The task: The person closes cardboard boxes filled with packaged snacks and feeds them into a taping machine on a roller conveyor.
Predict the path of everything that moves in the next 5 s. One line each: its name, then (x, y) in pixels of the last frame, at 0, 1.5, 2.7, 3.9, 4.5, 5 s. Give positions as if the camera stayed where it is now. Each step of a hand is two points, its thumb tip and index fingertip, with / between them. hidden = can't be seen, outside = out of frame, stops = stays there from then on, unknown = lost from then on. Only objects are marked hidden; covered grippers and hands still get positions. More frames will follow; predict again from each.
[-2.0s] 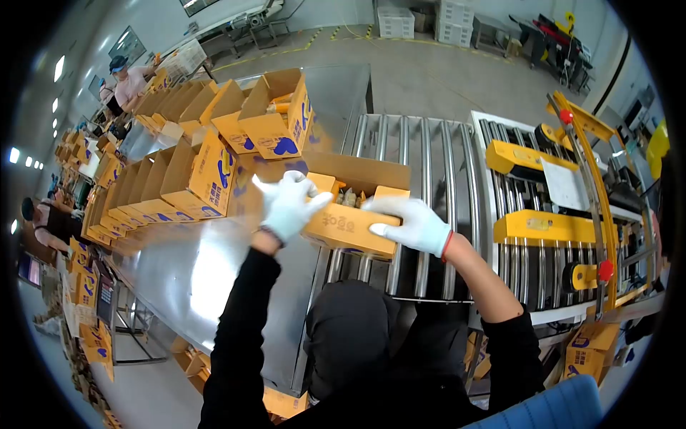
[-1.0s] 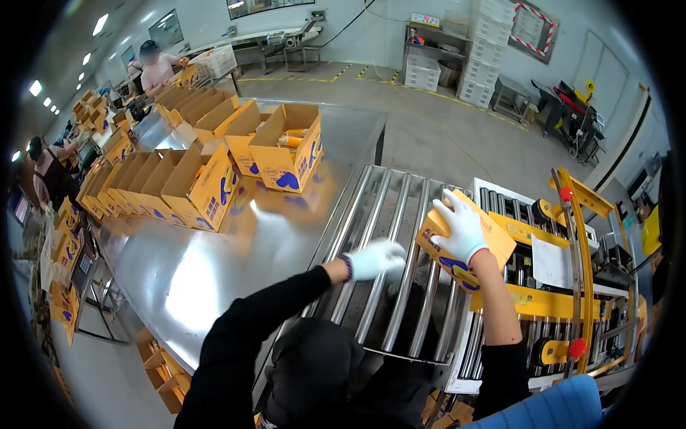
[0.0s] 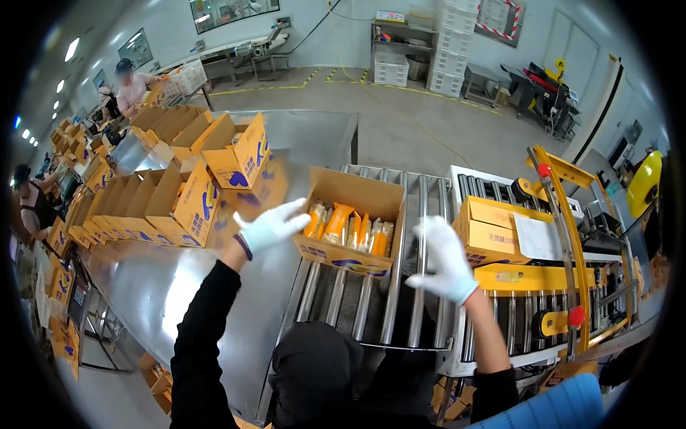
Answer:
orange cardboard snack box: (350, 223) (508, 238) hidden hidden hidden hidden
orange cardboard snack box: (238, 152) (297, 191) (453, 238) hidden hidden hidden
orange cardboard snack box: (184, 206) (184, 206) (184, 206) (327, 258) (472, 235) (505, 241)
orange cardboard snack box: (145, 208) (145, 208) (145, 208) (145, 208) (145, 208) (186, 206)
left hand: (303, 218)/(298, 202) (325, 164)/(319, 174) (423, 251)/(414, 245) (314, 228)/(296, 215) (427, 244)/(424, 243) (205, 229)/(201, 233)
right hand: (415, 271)/(417, 235) (394, 274)/(398, 238) (421, 249)/(440, 208) (352, 274)/(363, 230) (436, 240)/(450, 204) (402, 267)/(410, 238)

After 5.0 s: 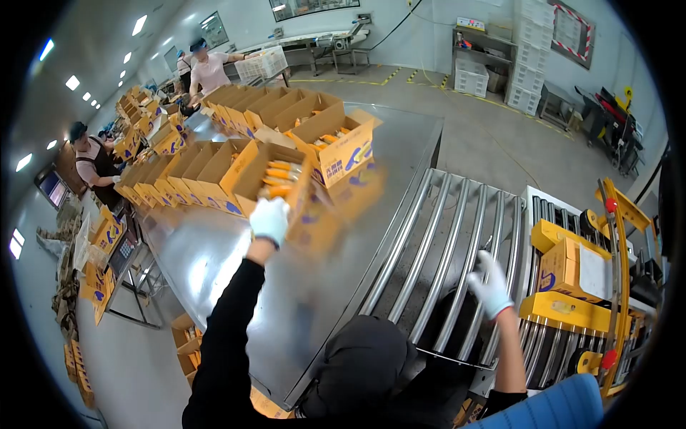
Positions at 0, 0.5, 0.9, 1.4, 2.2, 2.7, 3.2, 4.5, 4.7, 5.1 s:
orange cardboard snack box: (270, 182) (414, 256) (450, 254) (551, 251) (570, 272) hidden hidden hidden hidden hidden
orange cardboard snack box: (334, 145) (334, 145) (334, 145) (347, 148) (412, 247) (478, 240) (566, 260) hidden hidden hidden
orange cardboard snack box: (223, 177) (223, 177) (223, 177) (223, 177) (223, 177) (223, 177) (283, 180) (529, 255) (545, 260) (571, 272)
orange cardboard snack box: (198, 174) (198, 174) (198, 174) (198, 174) (198, 174) (198, 174) (198, 174) (198, 174) (198, 174) (320, 221)
left hand: (283, 208)/(278, 212) (383, 232)/(376, 225) (402, 222)/(401, 215) (393, 159)/(384, 148) (403, 238)/(396, 224) (464, 218)/(450, 205) (304, 189)/(295, 186) (485, 268)/(479, 255) (339, 178)/(331, 169) (311, 253)/(309, 252)
right hand: (471, 279)/(484, 251) (421, 277)/(424, 241) (442, 302)/(459, 259) (532, 260)/(540, 236) (436, 279)/(441, 241) (475, 278)/(498, 234) (525, 266)/(524, 250) (495, 265)/(516, 232) (525, 263)/(536, 237) (447, 289)/(470, 255)

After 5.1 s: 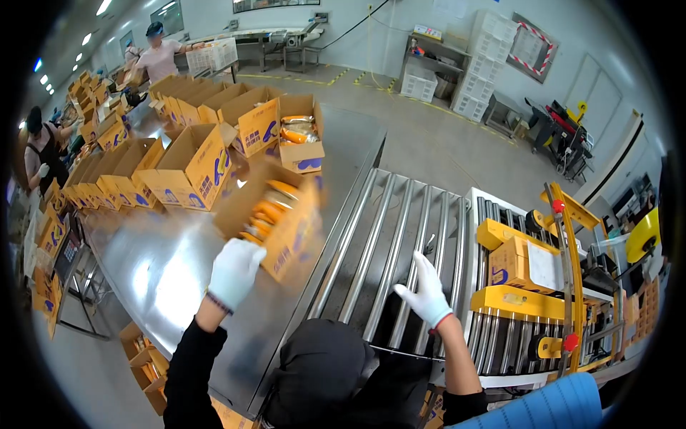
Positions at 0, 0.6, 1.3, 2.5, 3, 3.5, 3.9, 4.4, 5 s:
orange cardboard snack box: (268, 220) (337, 255) (459, 231) (533, 268) hidden hidden hidden hidden hidden
orange cardboard snack box: (300, 134) (300, 134) (300, 134) (371, 239) (395, 246) (510, 257) (529, 270) hidden hidden
orange cardboard snack box: (191, 166) (191, 166) (191, 166) (191, 166) (191, 166) (228, 172) (335, 233) (354, 259) (453, 244)
left hand: (259, 254)/(256, 253) (311, 237)/(299, 219) (346, 190)/(343, 166) (344, 232)/(338, 230) (376, 214)/(367, 210) (256, 173)/(242, 171) (295, 254)/(295, 248) (348, 220)/(333, 208) (286, 195)/(283, 189)
right hand: (398, 287)/(418, 253) (363, 270)/(375, 222) (457, 253)/(473, 223) (385, 288)/(385, 259) (414, 290)/(432, 245) (479, 262)/(489, 236) (374, 292)/(389, 248) (380, 287)/(399, 242) (448, 254)/(463, 222)

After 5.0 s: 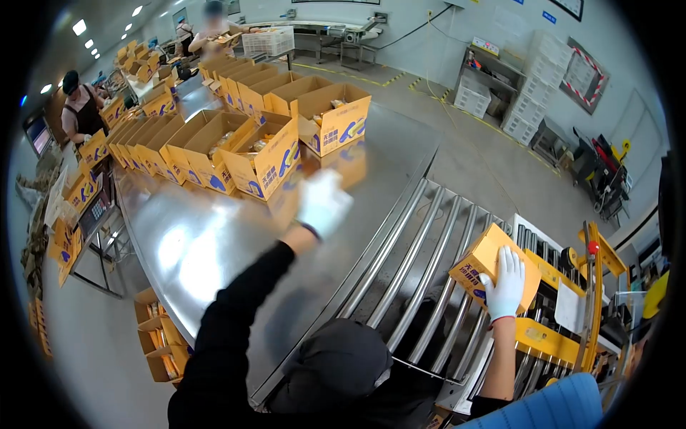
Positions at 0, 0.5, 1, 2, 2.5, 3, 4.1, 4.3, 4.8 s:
orange cardboard snack box: (495, 270) (534, 294) (559, 307) hidden hidden hidden hidden hidden hidden
orange cardboard snack box: (260, 158) (329, 230) (428, 294) (547, 292) (568, 313) hidden hidden hidden hidden
orange cardboard snack box: (214, 152) (214, 152) (214, 152) (245, 156) (378, 286) (388, 281) (530, 280) (551, 290) (551, 290)
orange cardboard snack box: (332, 118) (332, 118) (332, 118) (332, 118) (332, 118) (332, 118) (390, 164) (403, 246) (420, 289)
left hand: (343, 194)/(339, 188) (301, 252)/(297, 250) (409, 269)/(408, 245) (273, 155)/(265, 139) (324, 226)/(324, 209) (351, 245)/(341, 230) (370, 193)/(366, 186) (337, 243)/(332, 215) (384, 253)/(375, 234)
right hand: (485, 278)/(506, 249) (490, 310)/(521, 276) (465, 261)/(461, 256) (511, 288)/(516, 272) (384, 327)/(397, 286) (398, 293)/(421, 250) (520, 310)/(535, 282) (469, 320)/(507, 282) (427, 286)/(445, 243)

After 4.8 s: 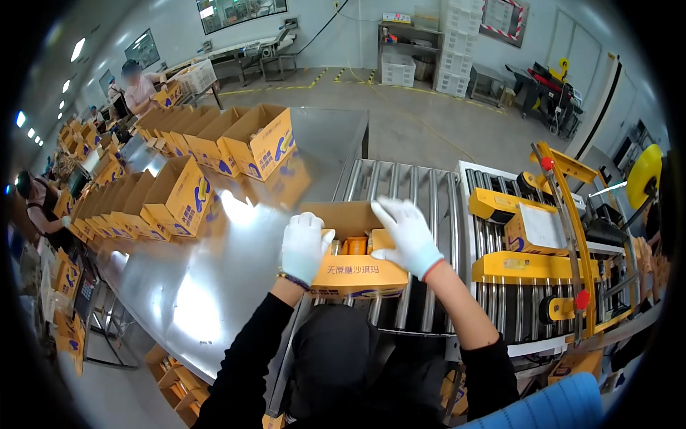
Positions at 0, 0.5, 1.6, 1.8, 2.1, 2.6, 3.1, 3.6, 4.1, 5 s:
orange cardboard snack box: (354, 252) (419, 228) hidden hidden hidden hidden hidden hidden hidden hidden
orange cardboard snack box: (180, 198) (180, 198) (249, 254) (265, 276) (285, 265) (441, 208) (509, 213) (509, 213) hidden hidden
orange cardboard snack box: (259, 142) (259, 142) (259, 142) (259, 142) (259, 142) (259, 142) (300, 153) (356, 242) (388, 236) (526, 228)
orange cardboard snack box: (220, 142) (220, 142) (220, 142) (220, 142) (220, 142) (220, 142) (220, 142) (220, 142) (220, 142) (278, 163)
left hand: (329, 235)/(316, 222) (398, 206)/(388, 204) (268, 271)/(266, 269) (318, 258)/(311, 259) (306, 240)/(289, 227) (441, 233)/(431, 219) (302, 182)/(297, 178) (333, 232)/(329, 228) (367, 210)/(355, 203) (301, 174)/(295, 178)
right hand: (377, 252)/(378, 208) (430, 261)/(444, 214) (361, 276)/(361, 237) (378, 281)/(371, 254) (360, 264)/(361, 216) (444, 238)/(458, 200) (449, 244)/(449, 218) (373, 264)/(376, 245) (411, 279)/(423, 233) (434, 268)/(424, 254)

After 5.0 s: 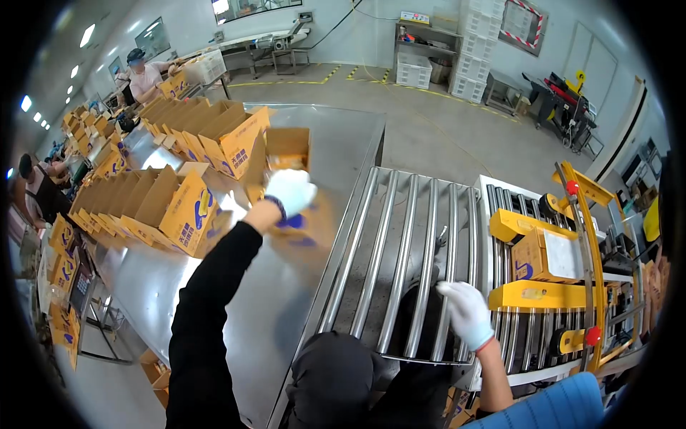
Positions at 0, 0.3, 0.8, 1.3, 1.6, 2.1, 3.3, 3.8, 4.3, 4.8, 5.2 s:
orange cardboard snack box: (281, 172) (379, 266) (374, 280) (498, 256) (532, 260) (556, 275) hidden hidden hidden hidden hidden
orange cardboard snack box: (177, 211) (177, 211) (177, 211) (177, 211) (172, 211) (323, 286) (530, 246) (559, 268) hidden hidden hidden
orange cardboard snack box: (236, 139) (236, 139) (236, 139) (236, 139) (236, 139) (236, 139) (273, 171) (338, 238) (344, 268) (452, 249) (465, 245)
left hand: (308, 184)/(301, 188) (328, 261)/(329, 247) (358, 244)/(349, 232) (435, 262)/(430, 257) (185, 208)/(179, 207) (272, 328)/(272, 320) (296, 170)/(286, 150) (307, 283)/(310, 274) (345, 254)/(339, 243) (430, 242)/(416, 230) (274, 227)/(264, 211)
right hand: (451, 302)/(443, 287) (388, 324)/(389, 296) (407, 325)/(421, 278) (480, 254)/(492, 223) (505, 260)/(502, 242) (360, 335)/(362, 294) (487, 252)/(496, 232) (389, 312)/(419, 270) (396, 299)/(410, 253) (448, 284)/(479, 240) (461, 266)/(479, 228)

